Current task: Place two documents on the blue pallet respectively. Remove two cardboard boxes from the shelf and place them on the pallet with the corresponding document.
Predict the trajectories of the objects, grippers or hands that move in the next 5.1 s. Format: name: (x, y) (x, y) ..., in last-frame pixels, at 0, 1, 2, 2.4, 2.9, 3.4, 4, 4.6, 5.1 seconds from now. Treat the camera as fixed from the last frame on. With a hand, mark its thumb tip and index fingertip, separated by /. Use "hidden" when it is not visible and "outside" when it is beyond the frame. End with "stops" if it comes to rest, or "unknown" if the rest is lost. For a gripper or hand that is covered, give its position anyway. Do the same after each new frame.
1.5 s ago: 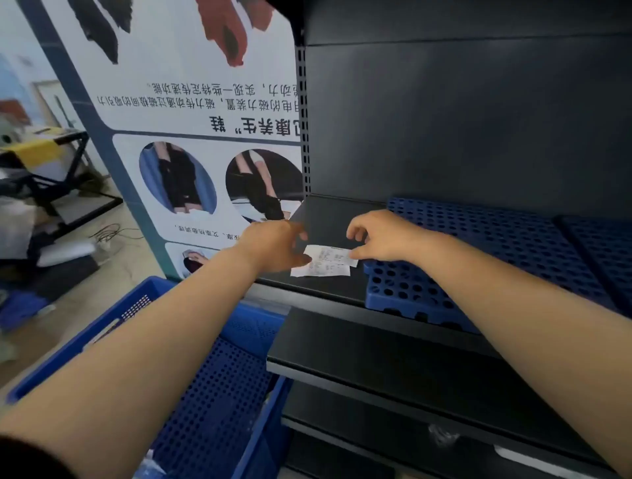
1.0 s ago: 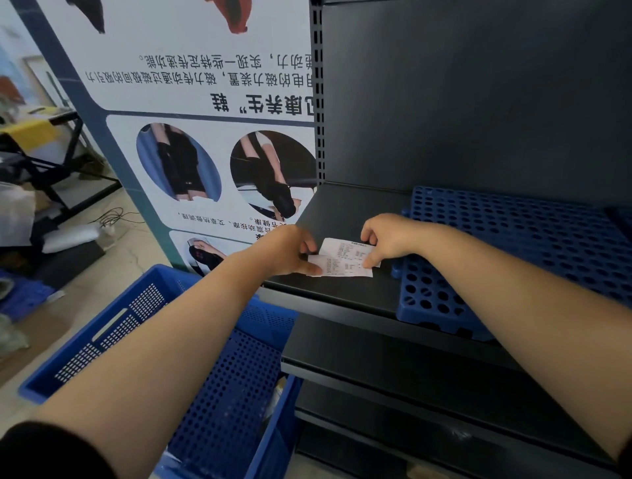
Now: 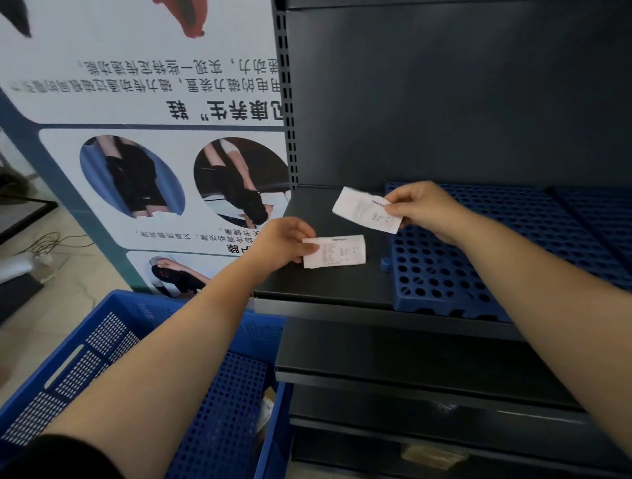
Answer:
white paper slip: (335, 252) (529, 279) (526, 293) stops
white paper slip: (366, 210) (630, 251) outside outside outside outside outside stops
left hand: (315, 248)/(314, 239) (489, 264)/(496, 255) (625, 248)/(613, 243) outside outside outside outside unknown
right hand: (385, 208)/(375, 209) (631, 238)/outside outside outside outside outside outside unknown

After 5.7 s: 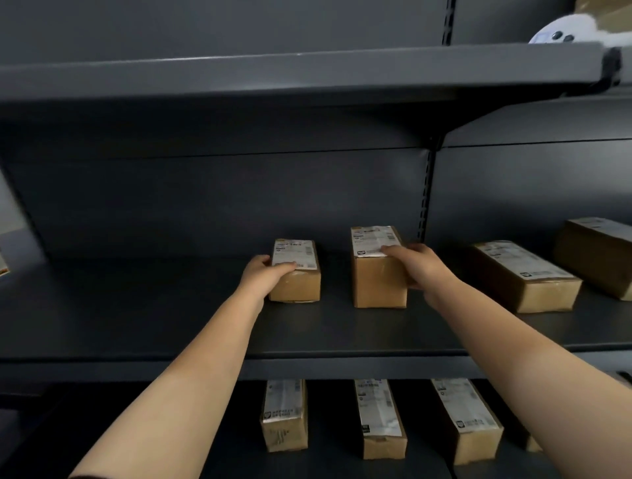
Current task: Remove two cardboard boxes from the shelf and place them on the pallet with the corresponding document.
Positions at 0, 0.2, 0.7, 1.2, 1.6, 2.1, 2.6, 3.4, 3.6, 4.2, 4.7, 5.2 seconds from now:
flat labelled cardboard box: (295, 270) (313, 270) (303, 249) (242, 272) (35, 476) hidden hidden hidden hidden hidden hidden hidden
tall labelled cardboard box: (378, 266) (362, 263) (347, 236) (318, 251) (197, 371) hidden hidden hidden hidden hidden hidden hidden
left hand: (297, 261)/(276, 256) (312, 260)/(300, 261) (300, 249)/(284, 238) (255, 291)/(215, 263) outside unknown
right hand: (381, 246)/(397, 246) (365, 242)/(380, 246) (352, 232)/(359, 221) (327, 258)/(326, 229) (221, 387)/(209, 319) unknown

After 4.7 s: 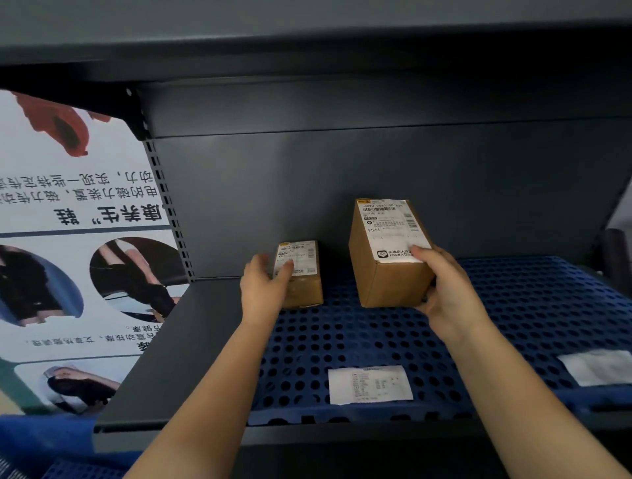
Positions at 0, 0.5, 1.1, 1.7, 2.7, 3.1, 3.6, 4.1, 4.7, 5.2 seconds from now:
tall labelled cardboard box: (390, 252) (465, 245) (480, 258) stops
left hand: (290, 257)/(270, 249) (455, 240)/(431, 229) (475, 249)/(455, 246) (479, 229)/(456, 203) outside unknown
right hand: (409, 246)/(411, 239) (484, 232)/(482, 232) (493, 241)/(488, 245) (523, 229)/(526, 206) unknown

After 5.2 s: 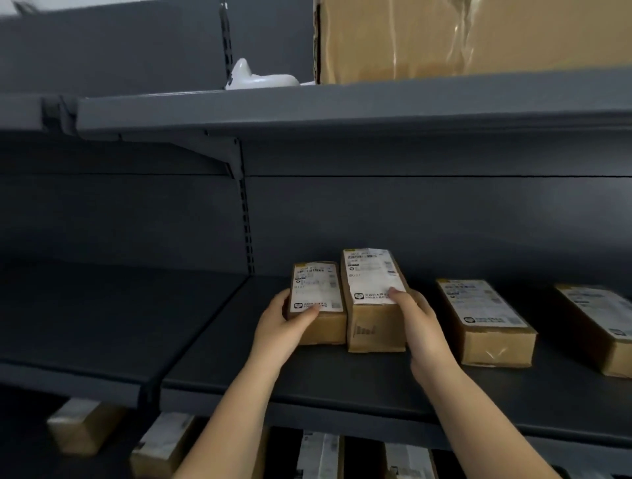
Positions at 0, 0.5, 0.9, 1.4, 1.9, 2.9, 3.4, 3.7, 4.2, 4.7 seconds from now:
flat labelled cardboard box: (318, 301) (156, 323) outside hidden hidden hidden hidden hidden hidden hidden
tall labelled cardboard box: (374, 299) (238, 302) outside outside hidden hidden hidden hidden hidden hidden
left hand: (319, 300)/(299, 282) (151, 343)/(119, 315) outside unknown
right hand: (390, 285)/(395, 276) (245, 305)/(252, 284) outside outside unknown

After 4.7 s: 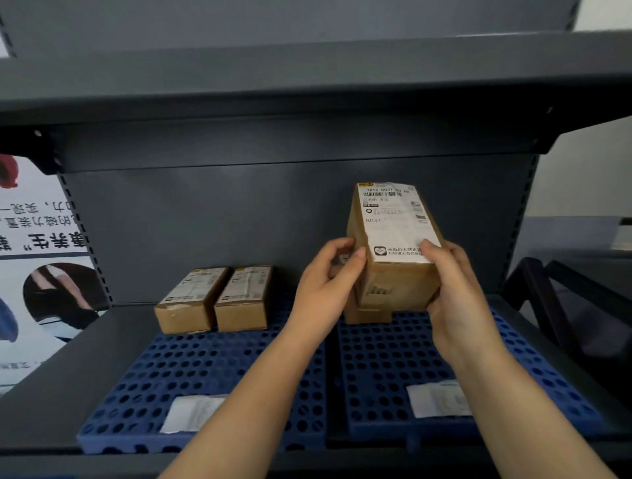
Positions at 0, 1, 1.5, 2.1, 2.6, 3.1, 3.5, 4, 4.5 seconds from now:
tall labelled cardboard box: (393, 246) (432, 292) (423, 283) stops
left hand: (364, 247)/(360, 238) (424, 281)/(421, 306) (425, 292)/(408, 277) (428, 269)/(427, 248) (603, 333)/(616, 287) unknown
right hand: (422, 239)/(419, 234) (439, 279)/(440, 280) (431, 271)/(431, 273) (458, 259)/(466, 232) outside unknown

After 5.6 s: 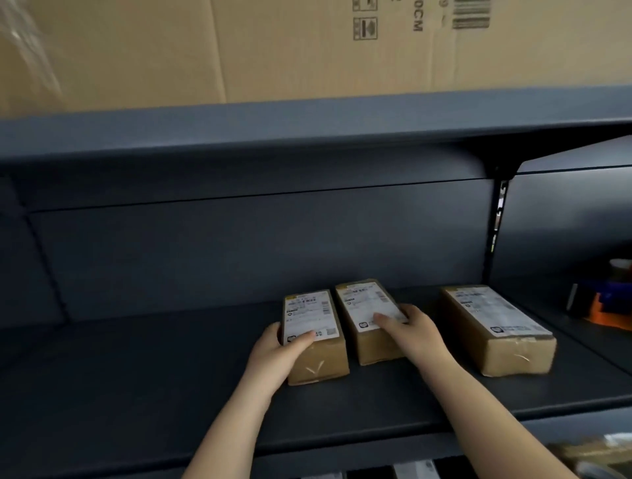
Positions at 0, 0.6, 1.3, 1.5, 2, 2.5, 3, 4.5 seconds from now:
flat labelled cardboard box: (313, 336) (220, 341) hidden hidden hidden hidden hidden hidden
flat labelled cardboard box: (371, 320) (293, 316) outside hidden hidden hidden hidden hidden
left hand: (316, 330)/(302, 319) (226, 363)/(199, 321) unknown
right hand: (372, 312)/(389, 305) (304, 326)/(312, 304) outside unknown

